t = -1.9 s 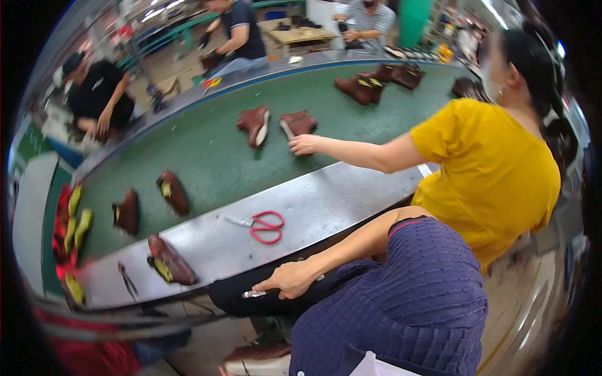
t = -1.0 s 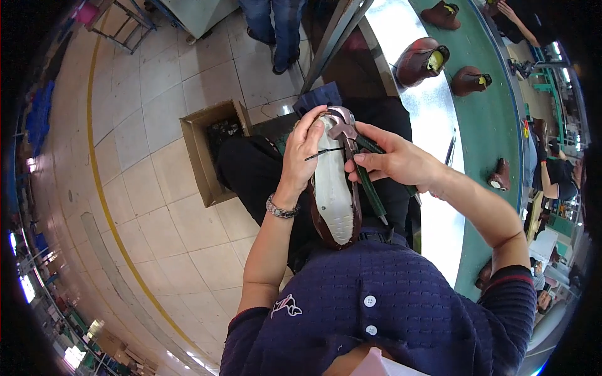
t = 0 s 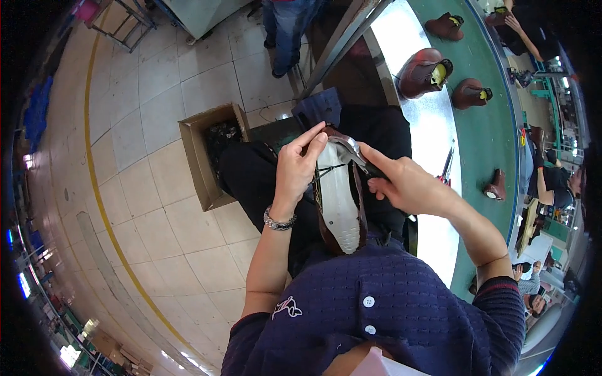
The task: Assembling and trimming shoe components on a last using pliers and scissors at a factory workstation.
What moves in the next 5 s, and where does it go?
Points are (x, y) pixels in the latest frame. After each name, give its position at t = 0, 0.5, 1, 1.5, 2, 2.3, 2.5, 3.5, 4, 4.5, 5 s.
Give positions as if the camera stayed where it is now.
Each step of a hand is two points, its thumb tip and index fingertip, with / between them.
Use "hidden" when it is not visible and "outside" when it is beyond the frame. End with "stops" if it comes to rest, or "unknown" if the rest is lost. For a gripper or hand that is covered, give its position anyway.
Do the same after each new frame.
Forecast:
green-handled lasting pliers: (365, 162) (361, 130) (356, 148) (370, 140) (424, 151) (424, 151) (424, 151) (424, 151) (424, 151) (424, 151) (425, 144)
red-handled scissors: (447, 169) (447, 169) (447, 169) (447, 169) (447, 169) (437, 187) (444, 191) (373, 223) (430, 205) (444, 201) (448, 205)
thin black tie band: (330, 168) (329, 168) (330, 166) (328, 165) (317, 167) (330, 169) (330, 169) (328, 165) (338, 162) (315, 160) (209, 175)
left hand: (324, 135)/(324, 126) (321, 141)/(318, 126) (322, 142)/(319, 125) (327, 153)/(319, 124) (317, 133)/(321, 123) (321, 127)/(311, 101) outside (330, 188)/(304, 167) (327, 166)/(323, 155) (311, 174)/(308, 173) (191, 172)/(175, 159)
right hand: (374, 182)/(362, 146) (367, 152)/(355, 98) (361, 157)/(347, 115) (374, 161)/(370, 116) (426, 168)/(436, 157) (427, 200)/(437, 196) (437, 200)/(435, 195) (370, 220)/(362, 243) (411, 203)/(409, 209) (432, 209)/(444, 206) (420, 153)/(435, 147)

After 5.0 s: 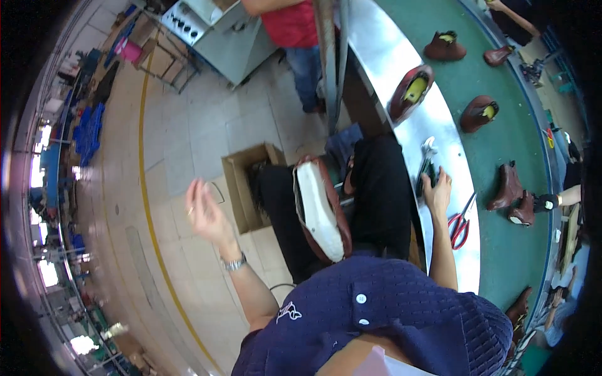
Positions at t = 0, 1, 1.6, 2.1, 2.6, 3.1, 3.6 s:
brown leather boot on a last: (322, 209) (355, 153) (352, 159) (352, 159) (352, 156) (349, 155) (347, 155)
green-handled lasting pliers: (426, 165) (423, 178) (391, 159) (392, 155) (386, 132) (383, 124) (372, 141)
left hand: (208, 191)/(198, 182) (359, 132)/(348, 134) (361, 177)/(345, 133) (363, 175)/(354, 143) (366, 170)/(356, 141) (364, 169)/(353, 142) (363, 170)/(351, 145)
right hand: (425, 176)/(442, 167) (417, 178)/(415, 163) (383, 173)/(375, 153) (402, 167)/(388, 141) (384, 143)/(381, 114) (381, 143)/(376, 111) (377, 153)/(363, 121)

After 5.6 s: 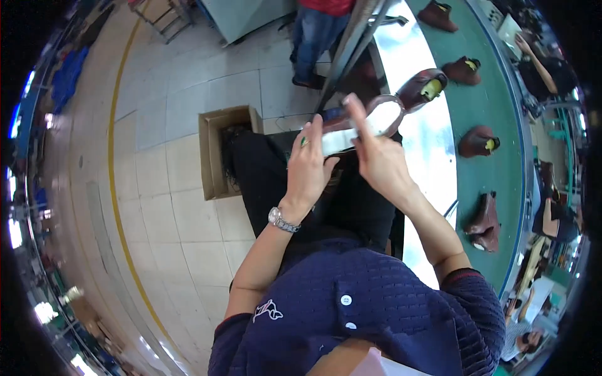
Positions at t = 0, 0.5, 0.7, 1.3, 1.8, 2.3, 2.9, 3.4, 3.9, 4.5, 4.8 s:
brown leather boot on a last: (350, 128) (357, 136) (360, 137) (303, 182) (319, 187) stops
green-handled lasting pliers: (359, 132) (355, 138) (367, 148) (335, 191) (331, 205) (335, 201) (319, 160) (305, 179) (298, 193) (299, 206) (301, 219)
left hand: (336, 159)/(323, 117) (335, 165)/(315, 116) (330, 164)/(335, 128) (282, 178)/(279, 173) (308, 202)/(299, 181) (312, 172)/(313, 153) (314, 176)/(310, 155) (317, 197)/(312, 163) (313, 200)/(312, 179) (307, 203)/(306, 186) (328, 231)/(327, 206)
right hand: (364, 153)/(354, 104) (356, 155)/(351, 106) (366, 157)/(364, 110) (341, 209)/(331, 176) (343, 218)/(321, 188) (346, 215)/(325, 184) (332, 173)/(305, 143) (324, 192)/(299, 162) (329, 200)/(294, 173) (332, 211)/(294, 185) (336, 220)/(295, 200)

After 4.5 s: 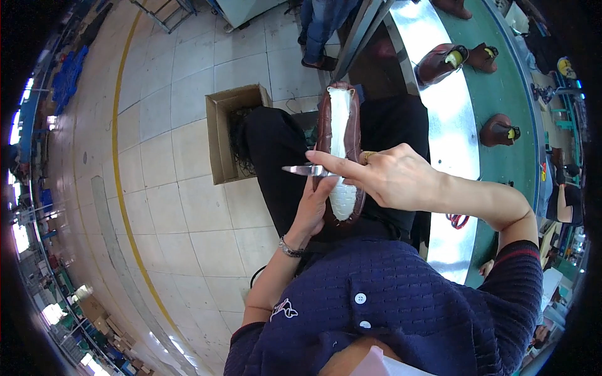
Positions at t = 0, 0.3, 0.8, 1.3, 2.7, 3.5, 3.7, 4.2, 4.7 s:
brown leather boot on a last: (340, 153) (342, 155) (347, 155) (358, 157) (345, 161) (368, 175) (370, 169) (371, 167) (369, 172)
green-handled lasting pliers: (325, 171) (329, 186) (333, 229) (356, 167) (451, 152) (451, 152) (451, 152) (451, 152) (442, 141)
left hand: (328, 174)/(325, 157) (354, 204)/(349, 178) (339, 216)/(339, 197) (360, 211)/(353, 192) (343, 142)/(331, 126) (361, 206)/(334, 142) (352, 186)/(334, 130) (361, 141)/(357, 130) (360, 147)/(354, 129)
right hand: (360, 178)/(316, 148) (365, 189)/(320, 164) (367, 220)/(324, 207) (367, 182)/(344, 145) (422, 147)/(427, 127) (367, 208)/(374, 161) (368, 201)/(376, 158) (375, 218)/(375, 163) (440, 145)/(447, 133)

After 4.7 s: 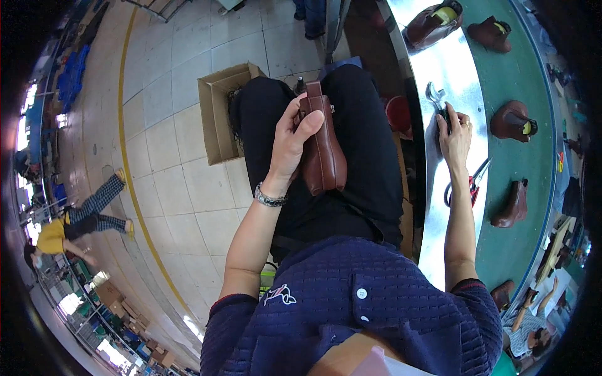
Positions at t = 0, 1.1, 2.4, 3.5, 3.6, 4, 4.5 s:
brown leather boot on a last: (322, 143) (320, 153) (521, 187) stops
brown leather boot on a last: (512, 121) (512, 121) (512, 121) (512, 121) (512, 121) (512, 121) (514, 134)
green-handled lasting pliers: (442, 113) (356, 166) (543, 158) (452, 98) (450, 86) stops
red-handled scissors: (470, 184) (470, 184) (470, 184) (469, 144) (467, 133) stops
left hand: (318, 115)/(320, 96) (320, 126)/(312, 103) (507, 116)/(513, 137) unknown
right hand: (441, 117)/(450, 104) (348, 186)/(371, 190) (506, 208)/(511, 202) (447, 124)/(461, 120) (444, 110)/(460, 107) (485, 131)/(499, 128) (513, 149)/(521, 154)

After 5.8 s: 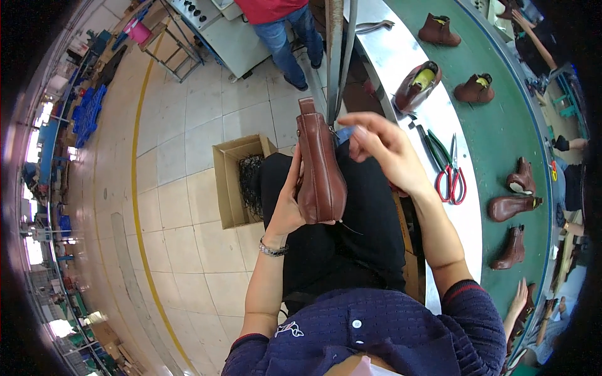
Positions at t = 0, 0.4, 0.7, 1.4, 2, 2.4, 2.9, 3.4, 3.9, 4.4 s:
brown leather boot on a last: (320, 167) (324, 158) (326, 165) (345, 169) (343, 178) (361, 211) (352, 209) (327, 203) (293, 189) (306, 201)
left hand: (336, 222)/(298, 145) (327, 158)/(313, 135) (324, 147)/(320, 130) (315, 175)/(309, 182) (329, 179)/(332, 161) (367, 218)/(353, 191) (362, 218)/(352, 193) (318, 203)/(333, 174) (288, 181)/(321, 171) (296, 186)/(325, 184)
right hand: (358, 130)/(340, 125) (331, 187)/(350, 144) (350, 169)/(344, 155) (369, 181)/(367, 186) (398, 209)/(372, 178) (375, 224)/(371, 214) (372, 225)/(375, 212) (336, 259)/(336, 190) (395, 162)/(405, 137) (431, 147)/(435, 141)

